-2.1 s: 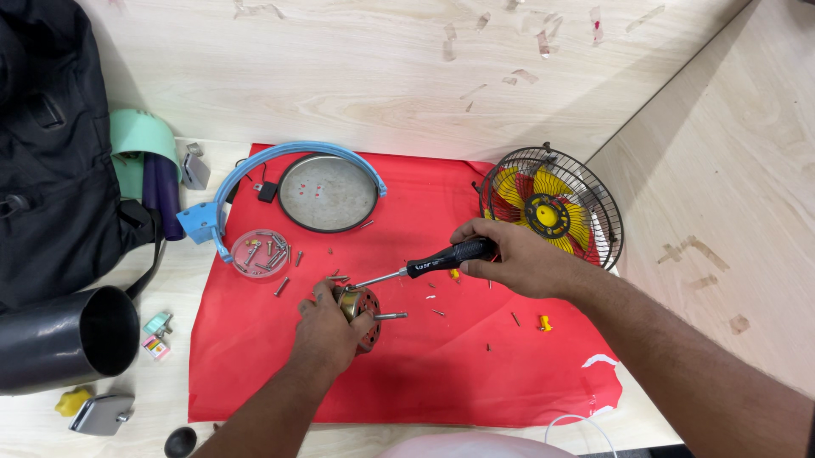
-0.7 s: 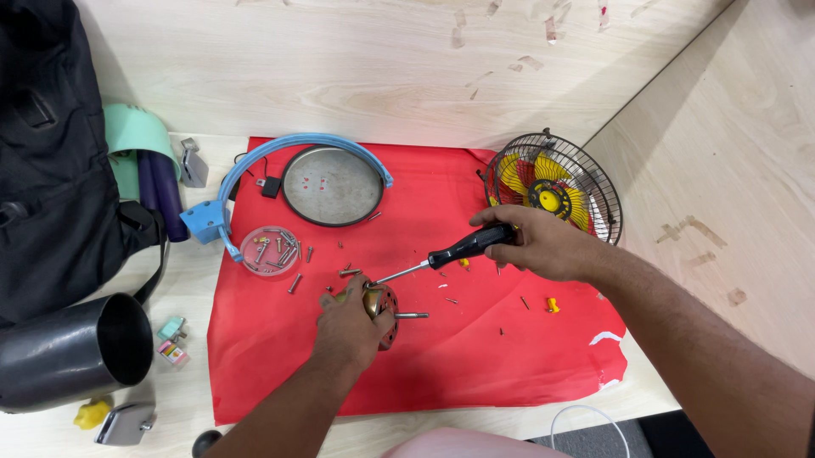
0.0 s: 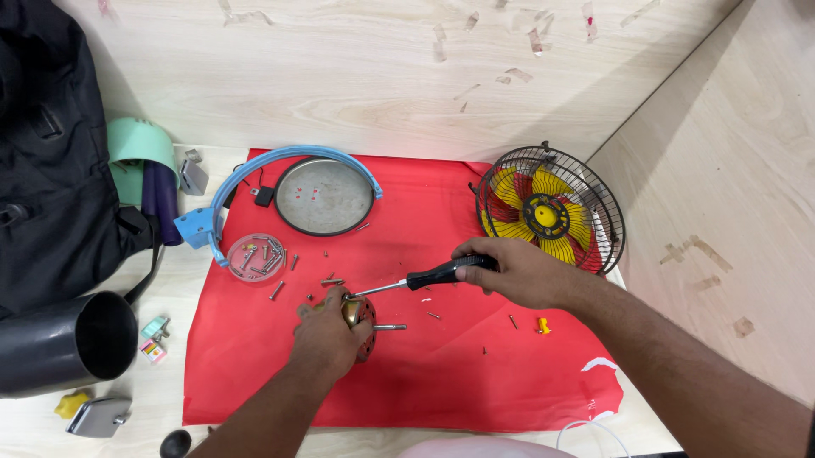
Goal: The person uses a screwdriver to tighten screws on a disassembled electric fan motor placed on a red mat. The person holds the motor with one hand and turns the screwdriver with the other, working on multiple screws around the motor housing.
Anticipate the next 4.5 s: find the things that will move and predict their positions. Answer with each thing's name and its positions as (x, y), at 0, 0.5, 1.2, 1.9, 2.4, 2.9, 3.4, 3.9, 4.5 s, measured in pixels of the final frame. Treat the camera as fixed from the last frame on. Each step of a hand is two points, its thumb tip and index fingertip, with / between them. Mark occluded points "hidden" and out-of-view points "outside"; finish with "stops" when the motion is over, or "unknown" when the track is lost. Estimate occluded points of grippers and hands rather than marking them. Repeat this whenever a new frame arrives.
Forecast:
black-handled screwdriver: (425, 277) (430, 282) (422, 285) (424, 282) (420, 275) stops
left hand: (366, 330)/(340, 292) (372, 333)/(346, 292) (369, 313)/(336, 293) (369, 318)/(339, 295) (370, 315)/(337, 293) (369, 314)/(336, 293) (367, 316)/(333, 291) (368, 315)/(324, 300) (368, 315)/(324, 299)
right hand: (463, 278)/(458, 262) (464, 271)/(462, 269) (462, 301)/(454, 273) (453, 279)/(452, 267) (452, 265)/(450, 242) (456, 249)/(450, 254) (452, 244)/(453, 253) (454, 256)/(445, 247) (455, 276)/(450, 251)

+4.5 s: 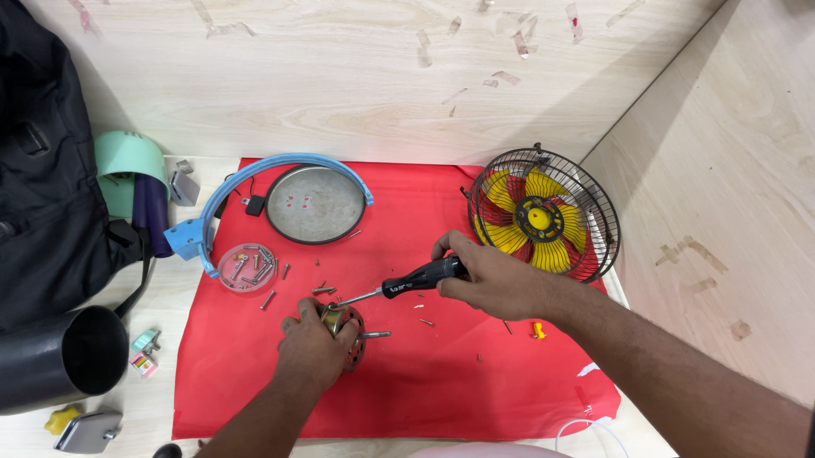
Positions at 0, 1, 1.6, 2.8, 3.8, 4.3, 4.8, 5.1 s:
black-handled screwdriver: (401, 285) (396, 278) (395, 275) (401, 282) (384, 282) (397, 249) (396, 243) (401, 255)
round metal fan motor: (343, 336) (342, 337) (342, 338) (342, 337) (333, 336) (347, 292) (348, 281) (342, 296)
left hand: (357, 326)/(314, 308) (358, 326)/(316, 308) (359, 327)/(316, 308) (356, 325)/(318, 298) (345, 321)/(299, 299) (352, 278)/(339, 287) (353, 268)/(337, 270) (352, 290)/(305, 269)
right hand: (441, 289)/(439, 262) (445, 237)/(417, 239) (450, 239)/(432, 227) (439, 285)/(434, 254) (426, 281)/(413, 262) (437, 255)/(425, 226) (434, 253)/(423, 219) (432, 245)/(431, 235)

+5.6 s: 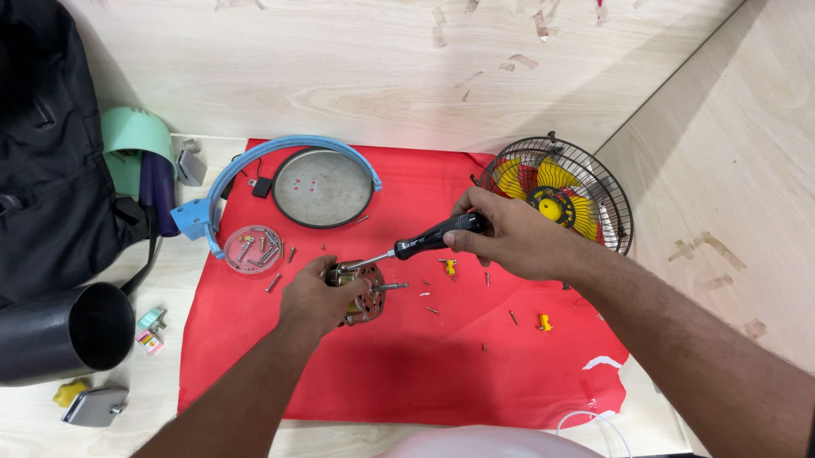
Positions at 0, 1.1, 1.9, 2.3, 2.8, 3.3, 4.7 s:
black-handled screwdriver: (415, 246) (419, 253) (437, 264) (437, 273) (437, 281) (437, 283) (377, 254)
left hand: (366, 287)/(330, 261) (364, 292)/(336, 265) (375, 304)/(354, 271) (375, 302)/(332, 272) (376, 300)/(337, 271) (375, 302)/(338, 271) (350, 287)/(313, 269)
right hand: (447, 241)/(460, 230) (457, 245)/(456, 238) (477, 244)/(479, 260) (480, 275)/(474, 264) (476, 297)/(473, 267) (478, 299)/(473, 268) (400, 254)/(417, 244)

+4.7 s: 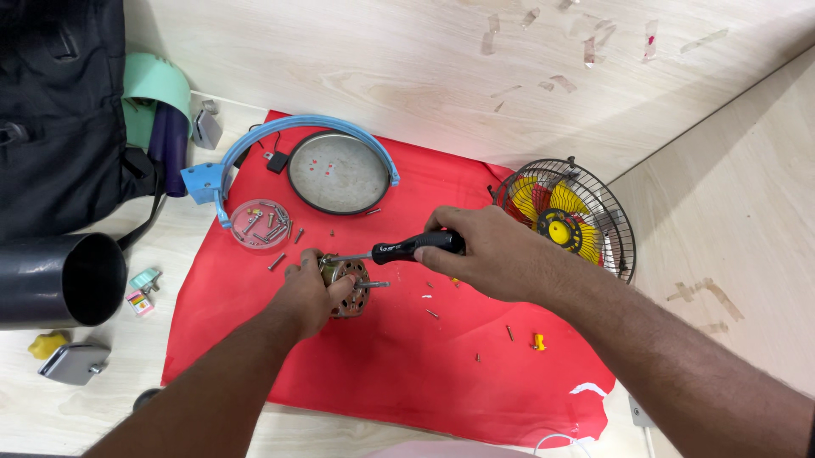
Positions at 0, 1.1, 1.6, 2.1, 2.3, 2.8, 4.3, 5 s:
black-handled screwdriver: (395, 252) (382, 233) (383, 231) stops
right hand: (420, 256)/(436, 248) (443, 198)/(412, 199) (453, 196)/(413, 190) (456, 194)/(416, 182) (445, 187)/(418, 189) (450, 189)/(427, 188) (443, 191)/(417, 182) (450, 190)/(411, 178)

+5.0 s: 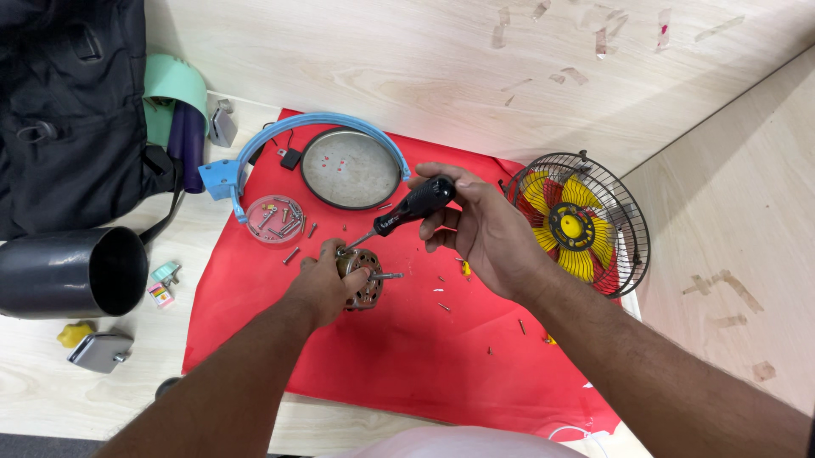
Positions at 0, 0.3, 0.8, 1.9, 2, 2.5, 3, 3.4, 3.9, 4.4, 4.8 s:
black-handled screwdriver: (397, 218) (394, 220) (401, 221) (408, 225) (406, 224) (404, 224) (406, 224) (403, 221) (404, 221) (412, 226) (414, 232)
right hand: (463, 183)/(424, 172) (456, 189)/(437, 181) (462, 186)/(436, 180) (473, 194)/(441, 175) (469, 193)/(437, 185) (467, 189)/(432, 186) (461, 183)/(438, 189) (463, 184)/(440, 184) (467, 188)/(444, 186) (478, 187)/(447, 191) (467, 202)/(442, 195)

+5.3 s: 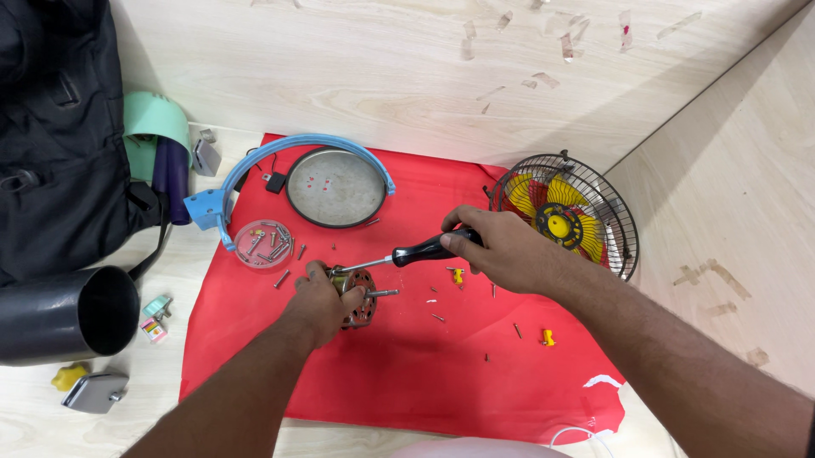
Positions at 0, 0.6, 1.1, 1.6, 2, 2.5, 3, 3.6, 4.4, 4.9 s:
right hand: (447, 246)/(452, 234) (443, 252)/(442, 222) (437, 244)/(439, 208) (435, 240)/(445, 220) (435, 246)/(447, 233) (443, 265)/(445, 238) (426, 237)/(446, 244) (436, 262)/(433, 240) (442, 260)/(424, 227) (426, 250)/(428, 239)

